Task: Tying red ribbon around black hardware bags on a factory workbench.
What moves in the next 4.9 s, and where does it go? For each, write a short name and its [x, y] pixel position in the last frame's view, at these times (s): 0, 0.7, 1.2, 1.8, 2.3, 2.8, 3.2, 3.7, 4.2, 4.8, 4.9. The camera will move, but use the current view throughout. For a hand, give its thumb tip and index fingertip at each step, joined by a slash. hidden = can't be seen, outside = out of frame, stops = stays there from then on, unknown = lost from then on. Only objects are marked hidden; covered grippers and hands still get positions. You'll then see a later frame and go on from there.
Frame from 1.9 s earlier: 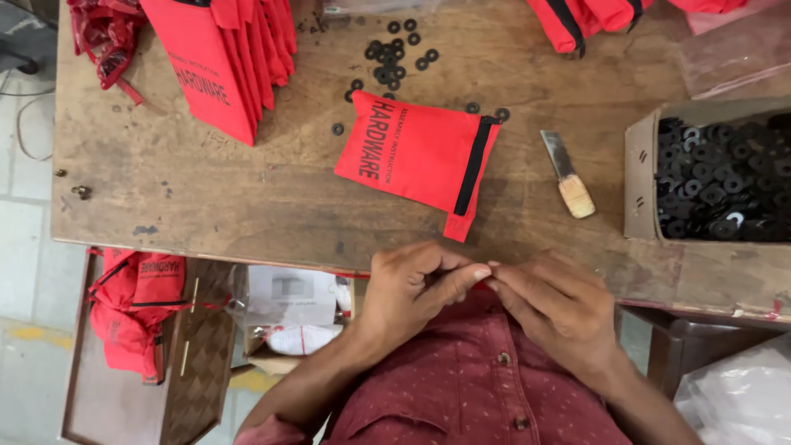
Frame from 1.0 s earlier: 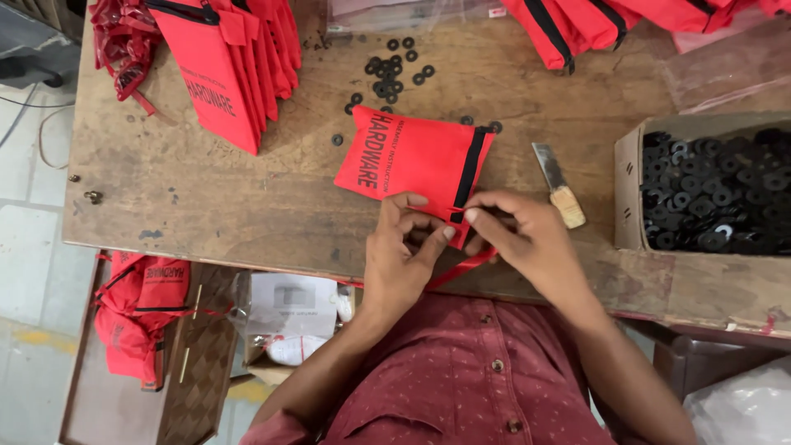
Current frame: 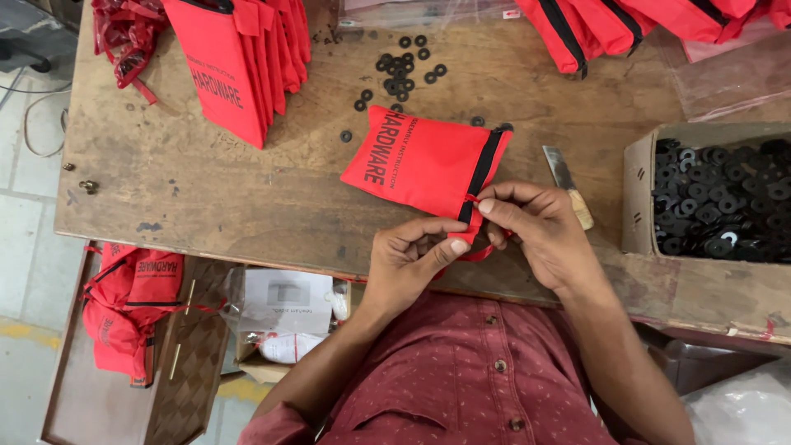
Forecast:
red zippered hardware pouch: [426, 164] [428, 162] [427, 165] [426, 168] [418, 175] [420, 173] [418, 175] [419, 171] [422, 159] [403, 161] [418, 174]
red ribbon: [480, 253] [479, 254] [475, 271] [469, 285] [459, 281] [482, 282] [476, 284] [473, 258] [466, 239] [452, 205] [458, 206]
left hand: [456, 245]/[461, 224] [456, 242]/[463, 225] [464, 244]/[467, 224] [468, 247]/[468, 223] [431, 253]/[443, 245] [458, 253]/[446, 239] [452, 245]/[455, 233] [461, 253]/[463, 230] [455, 252]/[460, 238] [414, 229]/[442, 213] [428, 239]/[450, 205]
right hand: [490, 204]/[480, 201] [492, 210]/[482, 205] [503, 253]/[506, 239] [484, 254]/[503, 186] [478, 257]/[463, 225] [486, 229]/[481, 222] [477, 244]/[470, 231] [486, 220]/[476, 214] [507, 216]/[486, 205] [481, 208]/[483, 207] [471, 222]/[481, 219]

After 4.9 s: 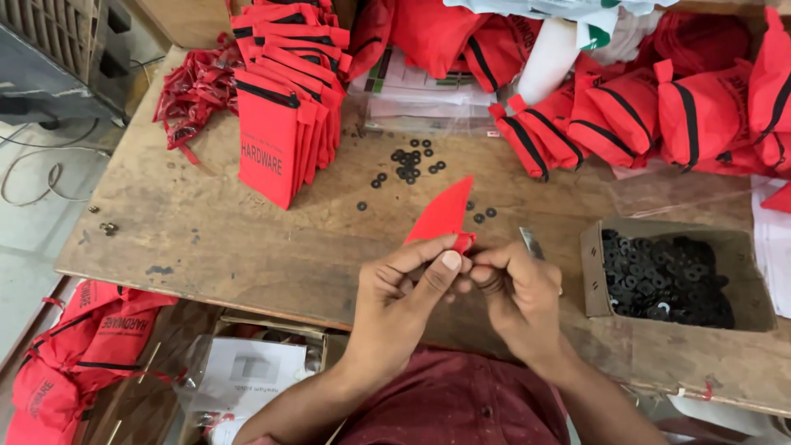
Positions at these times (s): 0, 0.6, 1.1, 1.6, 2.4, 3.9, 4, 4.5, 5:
red zippered hardware pouch: [441, 219] [426, 240] [419, 236] [489, 241] [509, 305] [476, 242] [471, 234] [499, 247] [519, 312]
red ribbon: [466, 245] [486, 259] [489, 246] [459, 320] [495, 294] [530, 264] [517, 267] [521, 283] [501, 306]
left hand: [448, 262]/[462, 242] [448, 277]/[453, 262] [442, 261]/[460, 268] [487, 288]/[502, 285] [476, 290]/[489, 266] [484, 272]/[499, 286] [494, 260]/[513, 262] [513, 302]/[514, 284] [493, 291]/[502, 273]
right hand: [473, 261]/[480, 260] [510, 241]/[514, 237] [527, 239]/[529, 239] [482, 271]/[480, 247] [502, 267]/[487, 264] [554, 244]/[562, 251] [549, 280]/[541, 276] [528, 267]/[532, 262] [522, 269]/[506, 273]

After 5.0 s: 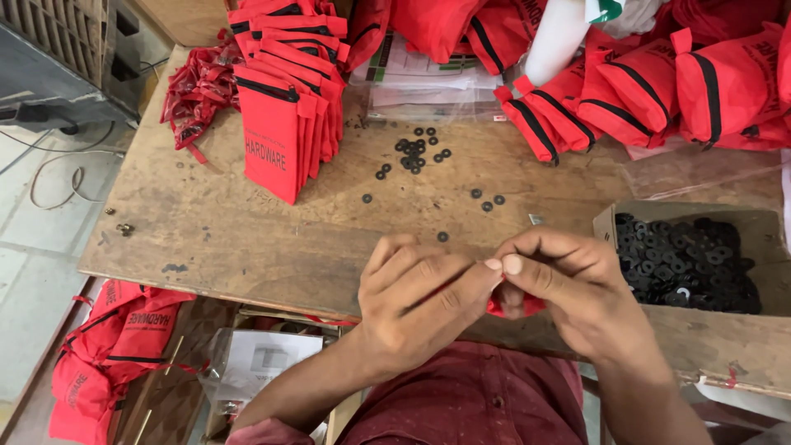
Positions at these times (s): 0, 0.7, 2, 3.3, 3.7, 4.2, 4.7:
red zippered hardware pouch: [509, 300] [508, 244] [480, 248] [468, 147] stops
red ribbon: [496, 297] [502, 275] [535, 275] [449, 258] [480, 233] [441, 254] [438, 262]
wooden-handled knife: [535, 222] [535, 222] [535, 222] [532, 254] [482, 304] [493, 301] [487, 318]
left hand: [486, 281]/[492, 262] [480, 280]/[486, 284] [490, 280]/[498, 288] [460, 329]/[473, 304] [459, 273]/[492, 272] [473, 316]/[466, 288] [471, 324]/[457, 281]
right hand: [517, 258]/[502, 263] [501, 288]/[508, 260] [571, 271]/[580, 261] [539, 276]/[551, 268] [486, 317]/[488, 293] [503, 304]/[499, 296] [491, 315]/[489, 315]

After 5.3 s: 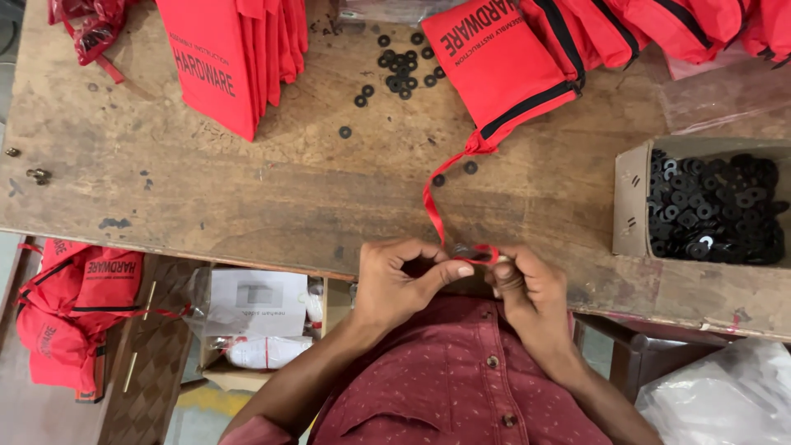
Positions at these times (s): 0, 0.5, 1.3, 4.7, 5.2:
red ribbon: [436, 219] [436, 222] [391, 234] hidden [478, 265]
wooden-handled knife: [482, 255] [496, 255] [543, 196] stops
left hand: [464, 264]/[449, 260] [462, 261]/[446, 253] [398, 294]/[369, 266] [245, 238]/[233, 218] [462, 260]/[471, 260]
right hand: [496, 259]/[490, 255] [515, 254]/[509, 248] [500, 248]/[504, 201] unknown

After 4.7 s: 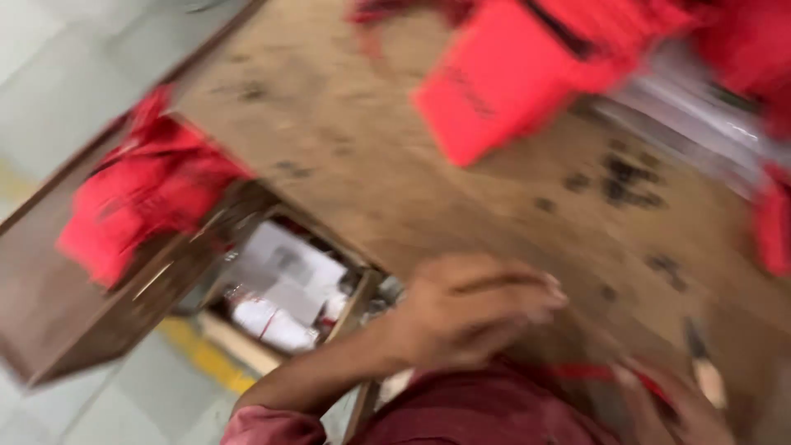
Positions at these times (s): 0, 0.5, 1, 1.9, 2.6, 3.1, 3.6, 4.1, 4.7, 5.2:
red zippered hardware pouch: outside outside outside [676, 308] [659, 289] [674, 306] [660, 303] stops
red ribbon: hidden [642, 421] [665, 421] [665, 415] [698, 441] [647, 419] [642, 421] stops
left hand: [511, 305]/[529, 291] [627, 407]/[636, 412] [645, 407]/[649, 404] [644, 419]/[653, 419] [638, 377]/[677, 382] [654, 415]/[665, 395] [649, 397]/[644, 380] [655, 392]/[635, 366] [641, 390]/[648, 375] [644, 397]/[648, 380]

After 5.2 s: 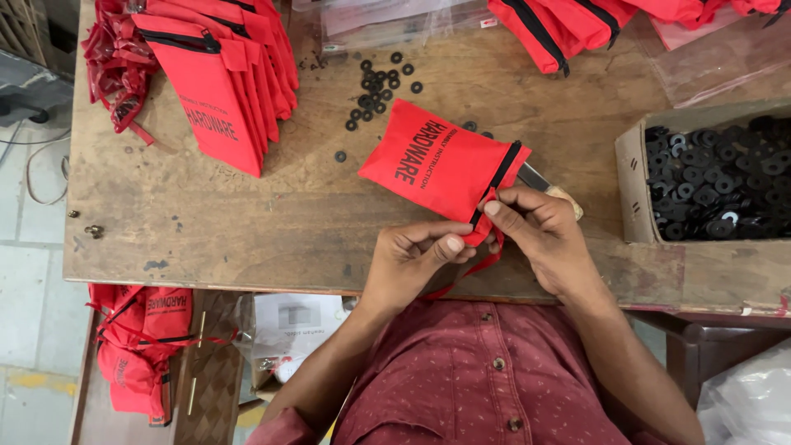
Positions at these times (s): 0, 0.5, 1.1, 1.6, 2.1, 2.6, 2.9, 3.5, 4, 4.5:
red ribbon: [482, 265] [481, 267] [497, 297] [499, 296] [498, 296] [493, 263] [482, 257] [471, 254] [470, 248] [466, 264]
left hand: [461, 244]/[469, 228] [463, 243]/[470, 228] [468, 246]/[474, 230] [469, 248]/[476, 232] [469, 252]/[476, 235] [471, 249]/[474, 238] [474, 256]/[477, 238] [447, 249]/[447, 238] [440, 256]/[449, 250] [473, 276]/[447, 242]
right hand: [493, 209]/[483, 209] [494, 210]/[482, 212] [505, 275]/[517, 240] [503, 267]/[518, 236] [491, 259]/[504, 229] [491, 281]/[511, 243] [493, 270]/[496, 256] [476, 272]/[483, 231] [481, 267]/[474, 235] [467, 249]/[468, 237]

